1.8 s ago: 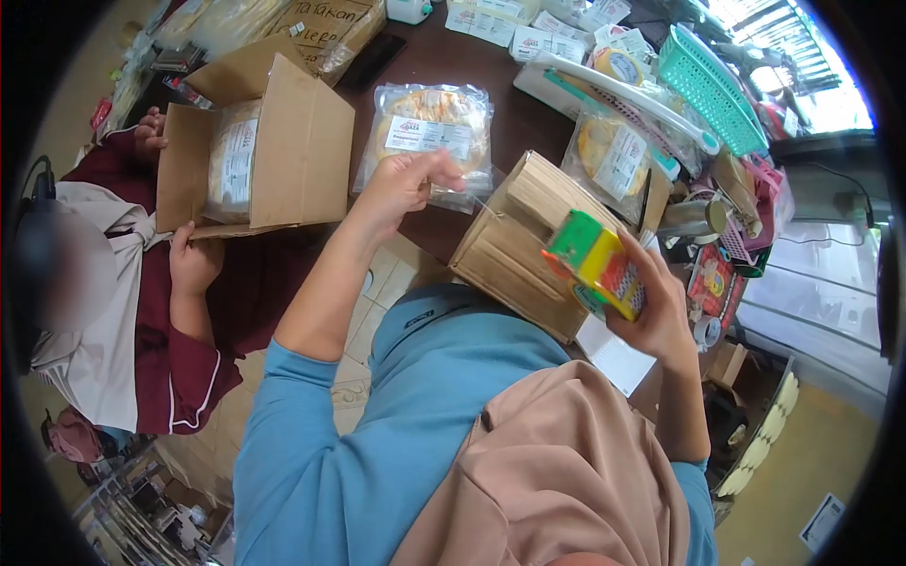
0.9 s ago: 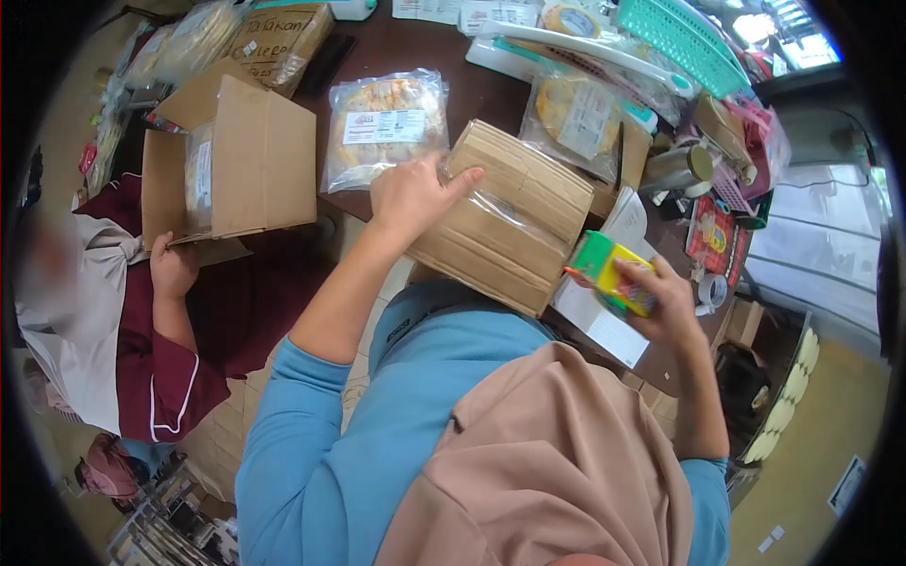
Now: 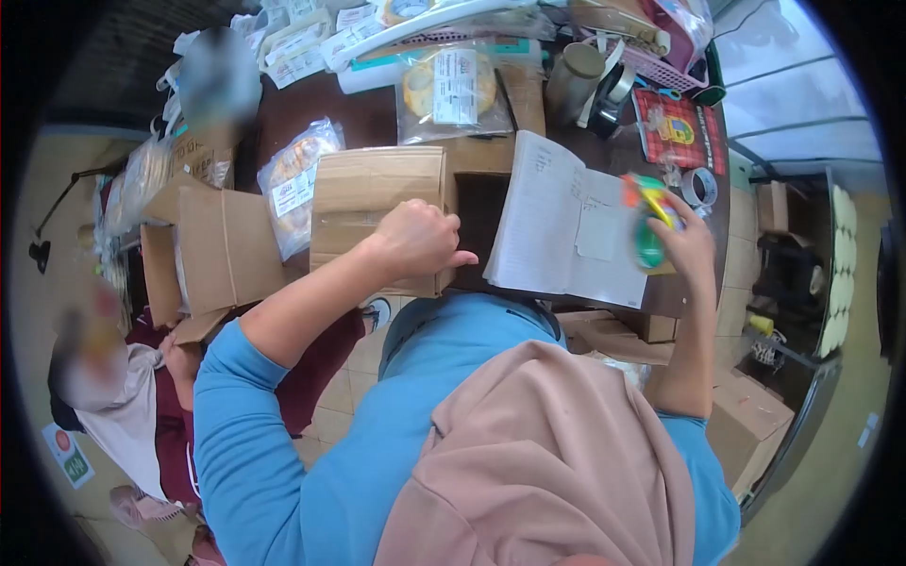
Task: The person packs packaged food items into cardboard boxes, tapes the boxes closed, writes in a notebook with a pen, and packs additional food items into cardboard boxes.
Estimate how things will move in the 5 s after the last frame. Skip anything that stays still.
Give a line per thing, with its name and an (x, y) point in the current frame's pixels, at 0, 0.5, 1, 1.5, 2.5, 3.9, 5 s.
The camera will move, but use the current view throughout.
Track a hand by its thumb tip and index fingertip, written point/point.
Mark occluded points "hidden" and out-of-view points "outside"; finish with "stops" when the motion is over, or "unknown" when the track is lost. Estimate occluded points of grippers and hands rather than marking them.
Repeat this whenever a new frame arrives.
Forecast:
green and yellow tape dispenser: (651, 219) (697, 255) stops
small taped cardboard box: (382, 219) (379, 220) (382, 235) (358, 245) (362, 238) (369, 241) (437, 429)
long black pen: hidden hidden (423, 63) (355, 181) (359, 180) (353, 183) (461, 438)
left hand: (463, 261)/(434, 243) (315, 212)/(329, 214) (334, 238)/(344, 235) (338, 263)/(319, 217) (341, 262)/(320, 217) (343, 262)/(324, 219) (361, 363)/(359, 360)
right hand: (653, 230)/(661, 198) (534, 121)/(544, 99) (403, 78)/(411, 78) (322, 171)/(333, 184) (330, 172)/(344, 189) (327, 172)/(338, 190) (473, 437)/(466, 434)

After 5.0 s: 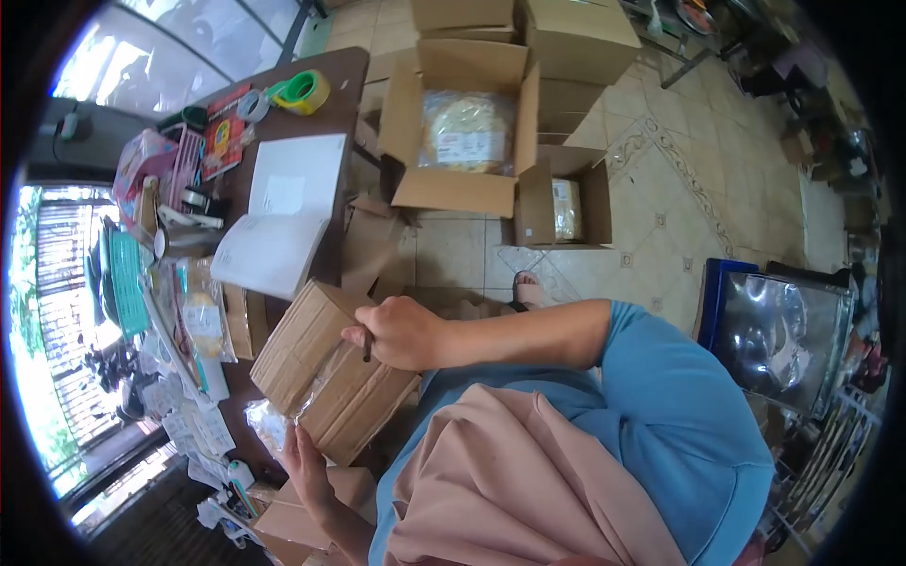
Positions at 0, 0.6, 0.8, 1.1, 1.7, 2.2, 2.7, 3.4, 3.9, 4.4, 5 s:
small taped cardboard box: (334, 372) (563, 268) (562, 267) (529, 274) (529, 263) (622, 220) (665, 117) (580, 132) (583, 129) (583, 129) hidden
long black pen: (367, 344) (617, 268) (604, 271) (570, 277) (574, 272) (657, 244) (690, 135) (600, 152) (609, 189) (602, 191) (537, 263)
small open cardboard box with packaged food: (562, 201) (562, 201) (562, 201) (562, 201) (562, 201) (562, 201) (562, 201) (562, 201) (575, 197) (570, 180) (553, 197)
left hand: (296, 425)/(310, 426) (522, 306)/(504, 295) (523, 296)/(509, 293) (496, 308)/(486, 302) (492, 297)/(484, 288) (595, 236)/(582, 228) (644, 120)/(634, 116) (591, 153)/(581, 152) (560, 215)/(553, 219) (558, 215)/(549, 211) (464, 328)/(460, 324)
right hand: (348, 333)/(376, 334) (602, 247)/(607, 255) (593, 254)/(598, 261) (564, 266)/(569, 272) (566, 259)/(570, 261) (651, 233)/(649, 230) (684, 129)/(683, 128) (593, 147)/(594, 146) (610, 191)/(608, 183) (598, 188)/(598, 190) (511, 273)/(509, 281)

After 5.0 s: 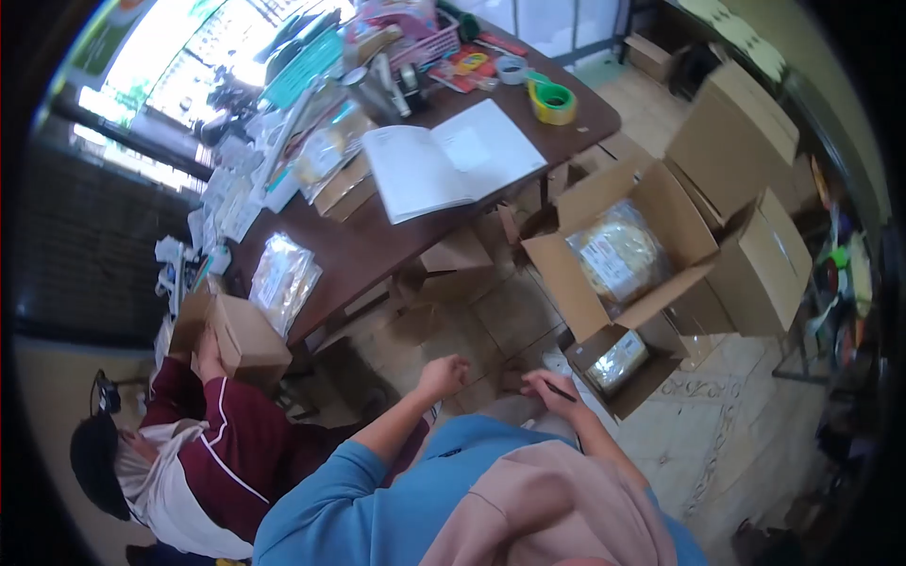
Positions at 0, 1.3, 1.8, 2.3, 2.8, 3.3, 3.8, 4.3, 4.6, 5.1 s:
long black pen: (559, 391) (437, 154) (528, 124) (642, 95) (632, 80) (536, 46) (540, 54) (544, 62) (513, 66) (534, 63)
small pizza in labeled plastic bag: (330, 146) (300, 141) (467, 110) (601, 79) (589, 77) (480, 64) stops
crumpled clear tape scrap: hidden (473, 68) (473, 68) (476, 63) (447, 66) (446, 63) (524, 57) (521, 61) (519, 63) (516, 66)
left hand: (467, 370)/(467, 365) (268, 132)/(271, 134) (398, 83)/(403, 86) (494, 84)/(488, 69) (454, 70)/(444, 68) (448, 68)/(439, 69) (520, 58)/(516, 60) (511, 74)/(511, 75) (504, 77)/(503, 78) (509, 90)/(509, 91)
right hand: (537, 376)/(529, 379) (409, 143)/(414, 129) (496, 111)/(489, 112) (615, 76)/(617, 76) (603, 66)/(603, 67) (524, 35)/(534, 36) (535, 61)/(534, 56) (541, 64)/(543, 57) (515, 57)/(515, 52) (539, 56)/(537, 55)

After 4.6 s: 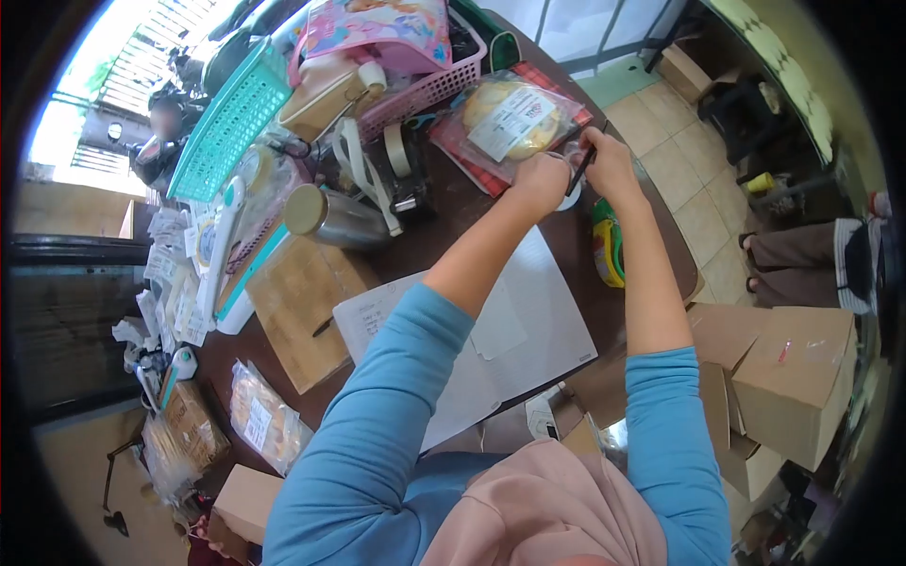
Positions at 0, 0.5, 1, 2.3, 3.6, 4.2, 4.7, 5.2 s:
long black pen: (580, 170) (609, 162) (596, 171) (575, 338) (517, 379) (506, 370) stops
open lined notebook: (474, 340) (474, 340) (474, 340) (514, 340) (500, 353) stops
crumpled clear tape scrap: (589, 161) (583, 166) (574, 169) (574, 180) stops
left hand: (560, 184)/(556, 180) (564, 210)/(562, 206) (572, 217)/(571, 187) (456, 396)/(445, 386) (458, 380)/(460, 355) stops
right hand: (586, 153)/(587, 143) (620, 151)/(616, 147) (606, 163)/(595, 154) (554, 329)/(580, 298) (503, 351)/(495, 349) (478, 342)/(487, 357) stops

